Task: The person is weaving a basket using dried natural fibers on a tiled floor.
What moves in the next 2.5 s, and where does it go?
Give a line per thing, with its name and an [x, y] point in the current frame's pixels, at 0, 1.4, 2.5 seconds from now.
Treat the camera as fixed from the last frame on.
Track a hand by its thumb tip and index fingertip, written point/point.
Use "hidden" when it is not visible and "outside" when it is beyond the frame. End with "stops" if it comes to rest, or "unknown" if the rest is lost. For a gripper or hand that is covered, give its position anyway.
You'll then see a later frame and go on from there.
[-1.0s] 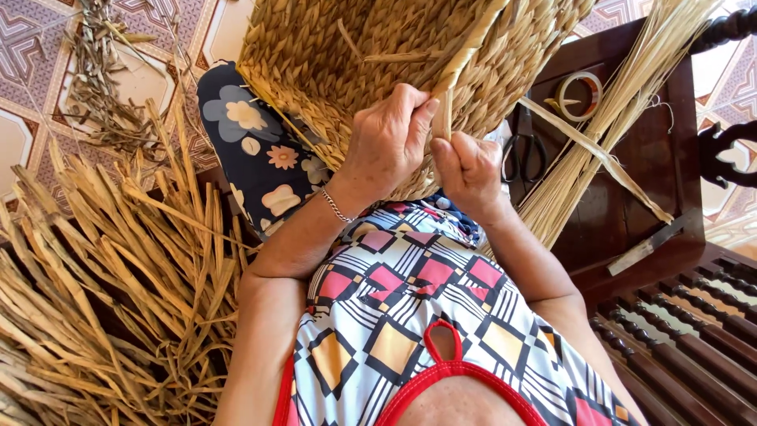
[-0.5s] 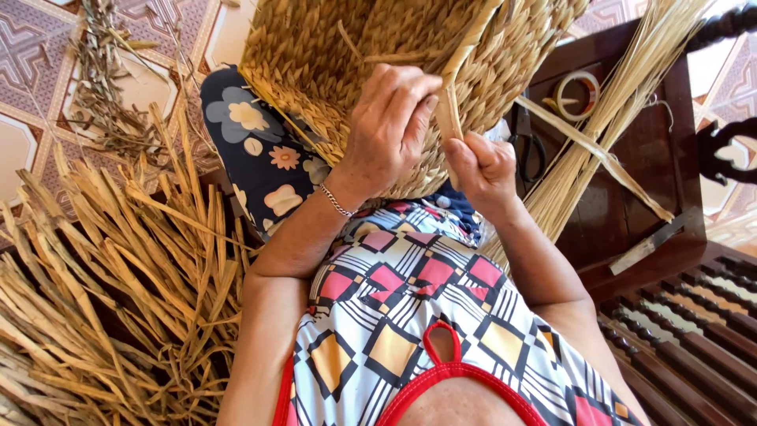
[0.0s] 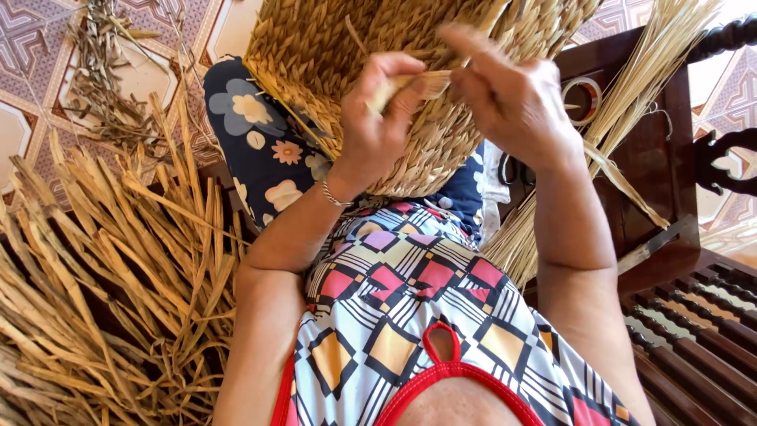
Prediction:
woven fiber basket: [414, 65] [405, 78] [409, 69]
flat dried fiber strip: [414, 85] [429, 78] [433, 79]
right hand: [468, 62]/[467, 27] [446, 92]/[445, 60] [440, 93]/[456, 96]

